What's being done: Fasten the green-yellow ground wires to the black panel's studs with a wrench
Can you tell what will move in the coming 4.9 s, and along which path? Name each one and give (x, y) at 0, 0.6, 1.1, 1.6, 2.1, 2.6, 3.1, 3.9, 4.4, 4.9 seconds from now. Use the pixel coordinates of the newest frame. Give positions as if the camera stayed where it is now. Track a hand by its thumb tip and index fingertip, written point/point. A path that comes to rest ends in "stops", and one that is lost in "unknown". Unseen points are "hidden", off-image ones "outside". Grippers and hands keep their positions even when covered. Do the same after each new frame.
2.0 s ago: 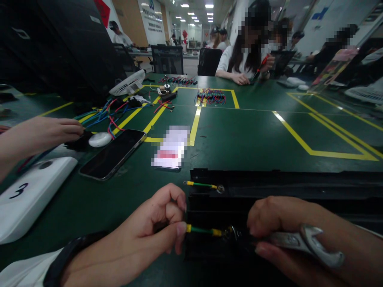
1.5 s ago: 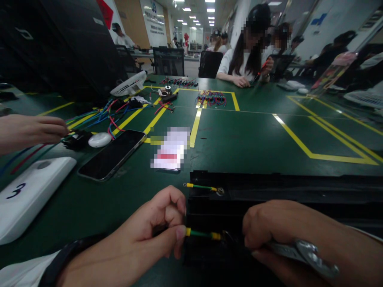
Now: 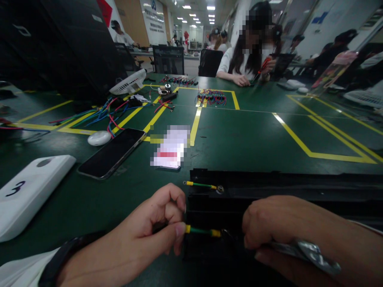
silver open-end wrench: (282, 248) (294, 239) (282, 255) (280, 243) (289, 244) (284, 247) (304, 235) (284, 249) stops
right hand: (260, 244)/(252, 255) (265, 253)/(269, 250) (258, 256)/(255, 259) (264, 246)/(263, 259) (266, 253)/(279, 262) (265, 249)/(260, 257) (268, 245)/(277, 254) (262, 254)/(259, 264) unknown

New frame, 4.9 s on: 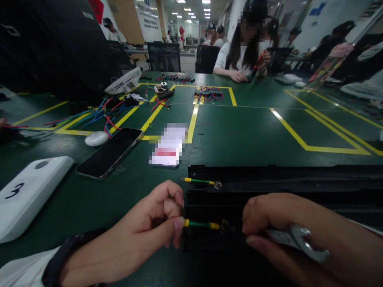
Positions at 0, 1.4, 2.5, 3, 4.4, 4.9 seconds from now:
silver open-end wrench: (275, 235) (274, 233) (279, 239) (289, 216) (276, 229) (275, 236)
right hand: (224, 229)/(227, 225) (257, 235)/(253, 242) (254, 234)/(251, 243) (260, 220)/(267, 235) (252, 233)/(261, 244) (249, 234)/(252, 246)

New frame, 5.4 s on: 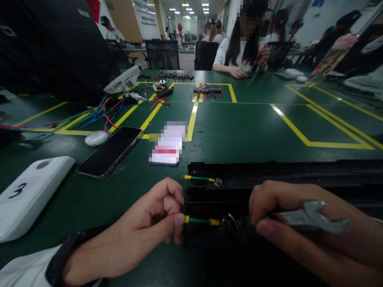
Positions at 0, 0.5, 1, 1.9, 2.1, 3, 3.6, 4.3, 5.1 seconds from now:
silver open-end wrench: (282, 218) (274, 231) (284, 227) (291, 219) (279, 230) (284, 222) (274, 231) (280, 228) (284, 215)
right hand: (242, 222)/(244, 230) (242, 229)/(244, 238) (248, 233)/(263, 240) (255, 225)/(266, 240) (249, 234)/(260, 241) (243, 227)/(253, 236) (249, 234)/(249, 247) (249, 229)/(255, 237) (259, 218)/(263, 236)

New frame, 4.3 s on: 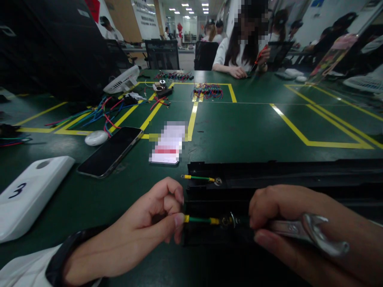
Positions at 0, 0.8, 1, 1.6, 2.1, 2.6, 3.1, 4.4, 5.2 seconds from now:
silver open-end wrench: (280, 226) (284, 214) (275, 225) (272, 240) (271, 225) (287, 227) (275, 234) (274, 230) (275, 236)
right hand: (250, 228)/(256, 236) (259, 217)/(263, 235) (246, 228)/(253, 237) (253, 237)/(254, 249) (257, 227)/(253, 243) (257, 231)/(259, 231) (253, 232)/(254, 238) (232, 219)/(233, 218) (246, 240)/(257, 246)

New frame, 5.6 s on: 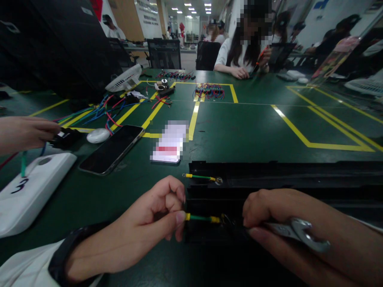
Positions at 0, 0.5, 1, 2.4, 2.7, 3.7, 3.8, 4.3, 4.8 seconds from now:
silver open-end wrench: (275, 228) (290, 228) (277, 228) (276, 222) (280, 226) (294, 219) (285, 224) (273, 226) (276, 222)
right hand: (254, 228)/(252, 240) (255, 230)/(265, 237) (254, 227)/(253, 238) (255, 221)/(253, 234) (250, 229)/(259, 237) (256, 217)/(263, 231) (251, 226)/(258, 235) (248, 225)/(247, 236) (244, 221)/(252, 232)

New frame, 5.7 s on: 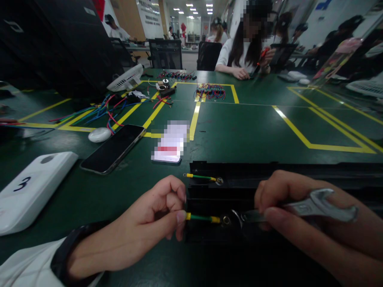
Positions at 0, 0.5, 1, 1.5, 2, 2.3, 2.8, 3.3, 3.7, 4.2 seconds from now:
silver open-end wrench: (288, 210) (273, 233) (276, 227) (275, 237) (276, 219) (282, 232) (275, 232) (291, 228) (274, 228) (281, 219)
right hand: (254, 208)/(262, 227) (246, 229)/(253, 239) (254, 228)/(255, 242) (242, 230)/(253, 240) (250, 221)/(257, 239) (246, 234)/(257, 241) (248, 227)/(254, 243) (247, 221)/(257, 235) (233, 223)/(235, 228) (228, 225)/(237, 220)

